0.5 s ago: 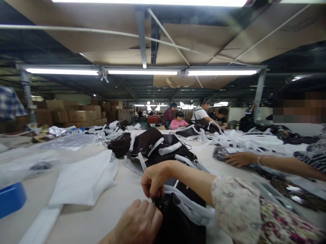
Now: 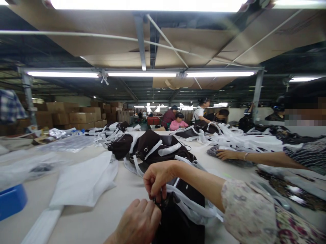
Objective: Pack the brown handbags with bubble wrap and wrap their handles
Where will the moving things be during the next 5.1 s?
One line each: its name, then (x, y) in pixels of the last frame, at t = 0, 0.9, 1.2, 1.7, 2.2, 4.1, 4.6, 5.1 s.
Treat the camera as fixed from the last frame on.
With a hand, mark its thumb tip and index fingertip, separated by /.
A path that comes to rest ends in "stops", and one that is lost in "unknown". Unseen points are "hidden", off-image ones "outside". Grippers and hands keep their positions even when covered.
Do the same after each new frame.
dark brown handbag with white-wrapped handles: (181, 210) (179, 200) (181, 198) (180, 201) (180, 200) hidden hidden (127, 107)
left hand: (153, 210)/(156, 220) (153, 205)/(152, 214) (154, 203)/(150, 208) (147, 217)/(149, 211) (148, 198)/(151, 205) unknown
right hand: (153, 200)/(152, 194) (160, 198)/(161, 193) (161, 203)/(163, 208) (159, 217)/(156, 226) (159, 204)/(152, 195) unknown

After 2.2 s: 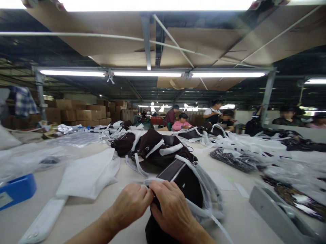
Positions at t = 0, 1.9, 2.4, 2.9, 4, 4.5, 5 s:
dark brown handbag with white-wrapped handles: (177, 198) hidden hidden (130, 106) (97, 141) stops
dark brown handbag with white-wrapped handles: (147, 146) (147, 146) (147, 146) (147, 146) (153, 150) (157, 164) (163, 187)

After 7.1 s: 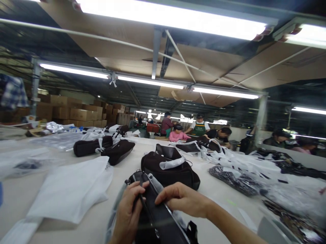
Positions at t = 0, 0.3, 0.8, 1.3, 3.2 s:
dark brown handbag with white-wrapped handles: (155, 216) (165, 230) (168, 235) (161, 227) outside
left hand: (141, 197)/(144, 193) (150, 195)/(152, 190) (150, 218)/(151, 213) (133, 172)/(130, 171) (141, 201)/(141, 189)
right hand: (168, 209)/(155, 207) (173, 234)/(161, 215) (176, 217)/(174, 211) outside/(173, 229) outside

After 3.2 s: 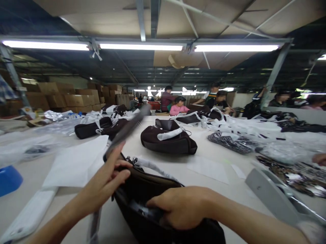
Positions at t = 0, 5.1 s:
dark brown handbag with white-wrapped handles: (163, 210) (195, 203)
left hand: (127, 170)/(129, 159) outside

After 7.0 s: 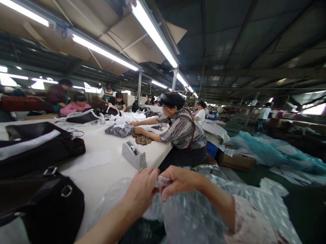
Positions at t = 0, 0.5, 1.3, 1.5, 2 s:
clear bubble wrap sheet: (186, 213) (164, 200) (165, 186) (167, 184) (170, 184)
left hand: (156, 191)/(160, 182) (120, 160)/(117, 164) (142, 169)/(143, 174) (146, 166)/(143, 173) (149, 163)/(147, 169)
right hand: (160, 207)/(167, 195) (193, 183)/(201, 183) (162, 165)/(170, 170) (160, 164)/(170, 169) (158, 160)/(169, 165)

